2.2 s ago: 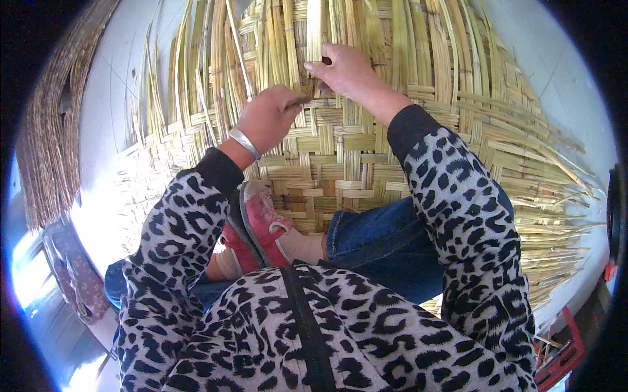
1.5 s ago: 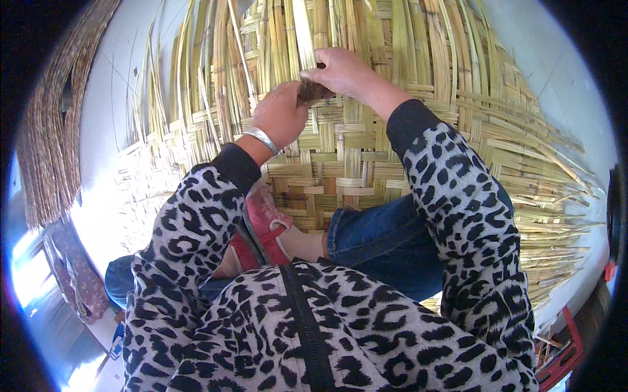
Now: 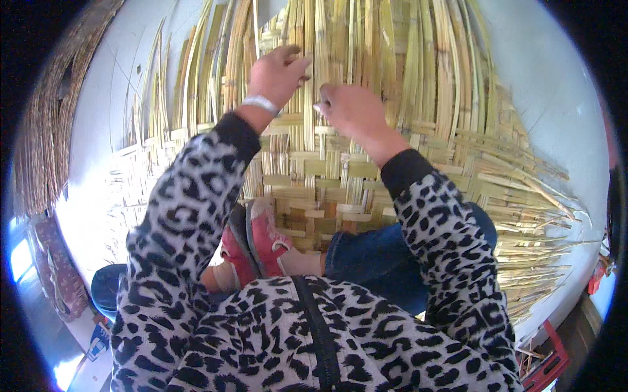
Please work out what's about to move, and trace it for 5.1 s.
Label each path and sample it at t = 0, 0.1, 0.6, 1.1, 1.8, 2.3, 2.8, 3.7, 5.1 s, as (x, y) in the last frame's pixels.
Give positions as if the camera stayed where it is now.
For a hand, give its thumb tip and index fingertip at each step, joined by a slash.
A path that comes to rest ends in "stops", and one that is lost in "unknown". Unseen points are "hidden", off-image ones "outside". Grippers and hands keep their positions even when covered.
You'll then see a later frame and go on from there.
long flat yellow-green reed strip: hidden hidden hidden hidden (121, 320) (121, 320) (121, 320) (152, 314) outside
left hand: (305, 58)/(298, 54) (267, 73)/(263, 68) (161, 146)/(166, 143) (152, 146)/(158, 142) (171, 198)/(175, 191) (141, 184)/(152, 183) (109, 242)/(110, 239) (165, 299)/(169, 298) (146, 245)/(142, 236)
right hand: (322, 107)/(332, 102) (323, 107)/(333, 104) (335, 111)/(342, 107) (293, 149)/(291, 128) (213, 200)/(210, 186) (198, 193)/(189, 186) (225, 186)/(215, 166) (235, 181)/(230, 166) (210, 258)/(198, 220)

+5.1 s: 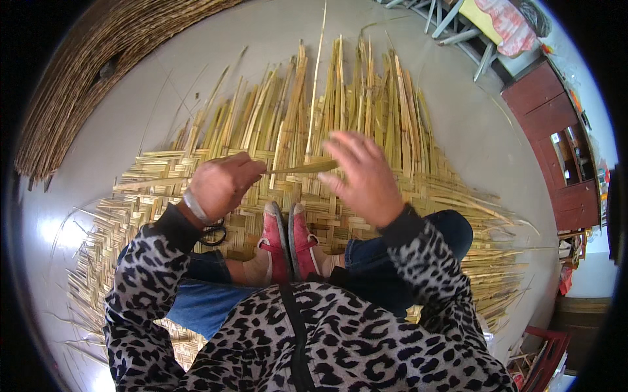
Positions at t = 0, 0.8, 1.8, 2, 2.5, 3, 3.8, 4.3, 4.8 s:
long flat yellow-green reed strip: (299, 169) (327, 154) (403, 41) (433, 47) (498, 162) (430, 138) (390, 130) (376, 125) (372, 125)
left hand: (257, 178)/(265, 167) (298, 194)/(297, 178) (116, 184)/(122, 165) (138, 151)/(148, 135) (281, 108)/(288, 108) (328, 125)/(330, 124) (306, 128)/(305, 133) (296, 124)/(297, 129) (288, 119)/(287, 120)
right hand: (327, 180)/(330, 157) (316, 175)/(320, 168) (481, 48)/(480, 50) (534, 62)/(523, 58) (484, 157)/(484, 149) (369, 137)/(374, 149) (365, 153)/(376, 152) (371, 152)/(372, 149) (364, 158)/(371, 155)

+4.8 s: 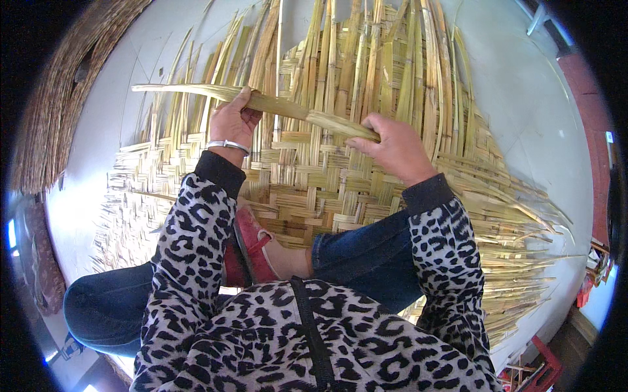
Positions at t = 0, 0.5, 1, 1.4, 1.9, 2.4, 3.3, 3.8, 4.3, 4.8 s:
long flat yellow-green reed strip: (324, 120) (319, 122) (313, 137) (312, 143) (306, 133) (377, 72) (412, 54) (400, 73) (401, 65) (400, 62)
left hand: (245, 90)/(245, 90) (227, 100)/(232, 101) (238, 115)/(245, 127) (232, 116)/(231, 132) (193, 112)/(194, 112) (204, 72)/(218, 77) (339, 88)/(320, 86) (337, 90)/(325, 95) (335, 60)/(339, 72) (336, 43)/(355, 57)
right hand: (354, 142)/(371, 133) (383, 144)/(395, 142) (390, 147)/(408, 148) (385, 153)/(398, 154) (383, 152)/(397, 144) (436, 115)/(444, 112) (392, 96)/(402, 96) (384, 110)/(386, 107) (375, 98)/(375, 95) (382, 101)/(385, 103)

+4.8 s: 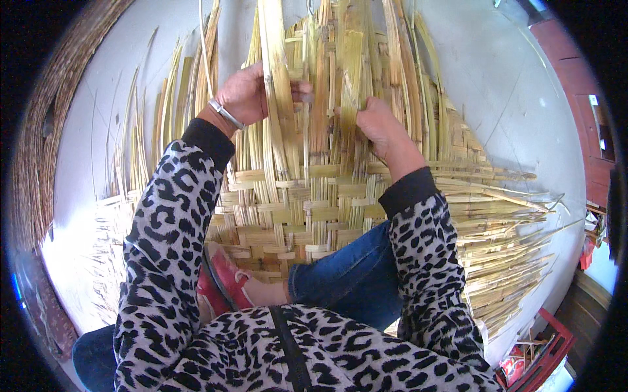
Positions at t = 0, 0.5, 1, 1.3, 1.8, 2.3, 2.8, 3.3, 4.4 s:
long flat yellow-green reed strip: (352, 64) (340, 68) (314, 68) (310, 92) (277, 106) (271, 123) (263, 133) (217, 139) (307, 152)
left hand: (275, 60)/(300, 70) (315, 41)/(326, 49) (275, 15)/(283, 19) (225, 51)/(226, 55) (195, 119)/(205, 115) (162, 151)/(169, 153) (177, 146)/(187, 161) (278, 120)/(262, 128) (272, 152)/(255, 150)
right hand: (338, 111)/(343, 111) (347, 102)/(337, 100) (342, 110)/(336, 98) (352, 119)/(345, 107) (370, 123)/(374, 113) (368, 127)/(376, 115) (361, 139)/(368, 127) (366, 129)/(380, 127) (358, 149)/(368, 143)

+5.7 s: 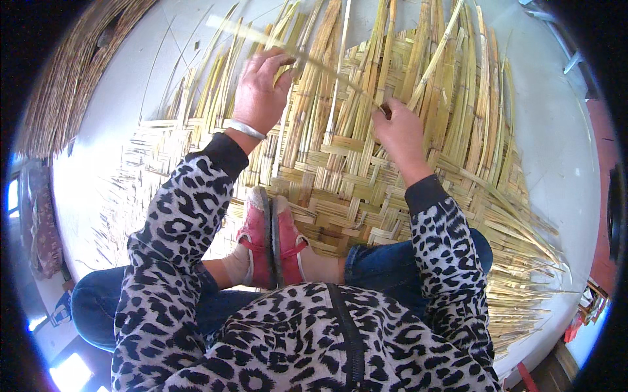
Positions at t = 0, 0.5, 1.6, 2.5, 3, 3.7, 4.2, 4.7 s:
long flat yellow-green reed strip: (353, 86) (400, 73) (389, 71) (394, 71) (384, 70) (391, 74) (395, 76) (389, 78)
left hand: (293, 70)/(291, 59) (302, 70)/(295, 86) (355, 68)/(357, 81) (362, 85)/(357, 91) (364, 87)/(360, 93) (363, 95)/(352, 97) (361, 94)/(351, 92) (356, 98)/(350, 84)

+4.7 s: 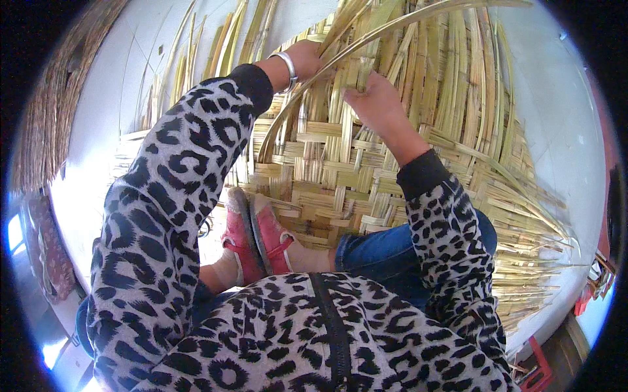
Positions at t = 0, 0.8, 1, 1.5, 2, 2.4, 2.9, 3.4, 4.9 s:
long flat yellow-green reed strip: (365, 49) (357, 43) (351, 43) (347, 43) (336, 47) (332, 54) (330, 52) (343, 45) (354, 43)
left hand: (332, 76)/(325, 62) (323, 67)/(324, 67) (321, 68)/(323, 68) (316, 67)/(326, 70) (211, 27)/(206, 34) (320, 156)/(310, 148) (323, 155)/(312, 154) (252, 80)/(256, 84) (332, 29)/(334, 42)
right hand: (347, 90)/(358, 85) (329, 93)/(333, 90) (328, 99)/(333, 90) (327, 109)/(335, 95) (322, 105)/(341, 89) (326, 99)/(334, 96) (324, 97)/(333, 93) (324, 100)/(329, 92) (334, 100)/(335, 101)

